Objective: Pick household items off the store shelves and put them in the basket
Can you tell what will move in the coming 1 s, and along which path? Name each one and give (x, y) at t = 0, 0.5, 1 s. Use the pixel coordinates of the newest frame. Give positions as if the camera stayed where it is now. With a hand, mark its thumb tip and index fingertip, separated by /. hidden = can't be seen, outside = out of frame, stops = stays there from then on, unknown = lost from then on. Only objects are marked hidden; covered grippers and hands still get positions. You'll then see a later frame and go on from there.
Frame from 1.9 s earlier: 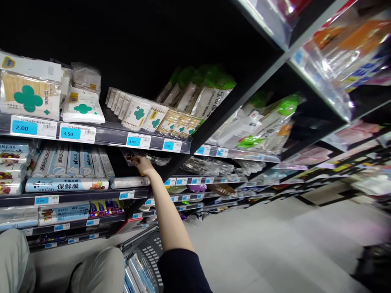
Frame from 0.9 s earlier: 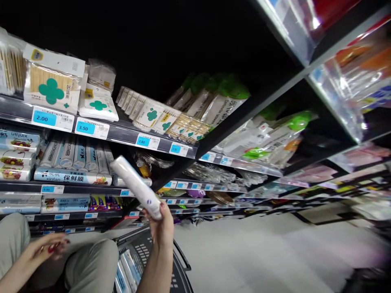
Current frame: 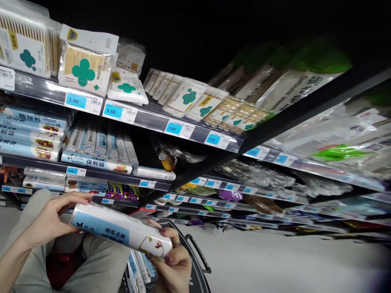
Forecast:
short blue and white roll of food bags (100): (121, 230) (125, 229) (120, 220)
left hand: (78, 226)/(87, 205) (85, 225)/(92, 201) (93, 216)/(91, 197)
right hand: (153, 251)/(166, 262) (159, 250)/(167, 246) (159, 222)/(148, 218)

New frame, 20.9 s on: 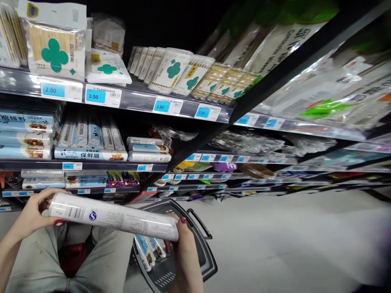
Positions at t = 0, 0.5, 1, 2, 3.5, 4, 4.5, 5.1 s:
long white roll of cling film: (114, 216) (110, 214) (117, 228) (121, 220) hidden (144, 219) (144, 219) hidden
long cling film roll with blue label: (91, 155) (91, 155) (91, 155) (91, 155) (91, 155) (92, 155) (103, 157) (110, 232)
left hand: (62, 216)/(65, 194) (58, 210)/(60, 193) outside/(122, 266) (74, 201)/(73, 182) unknown
right hand: (180, 216)/(161, 222) (173, 215)/(162, 232) (130, 161)/(131, 170) (161, 244)/(152, 224) unknown

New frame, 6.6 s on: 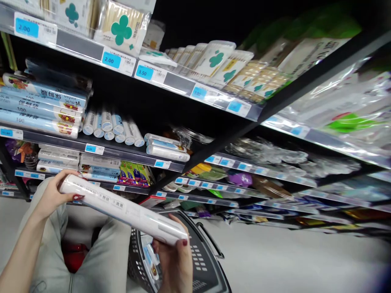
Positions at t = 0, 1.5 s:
left hand: (80, 194)/(76, 178) (82, 219)/(82, 211)
right hand: (180, 235)/(168, 218) (162, 190)/(162, 198)

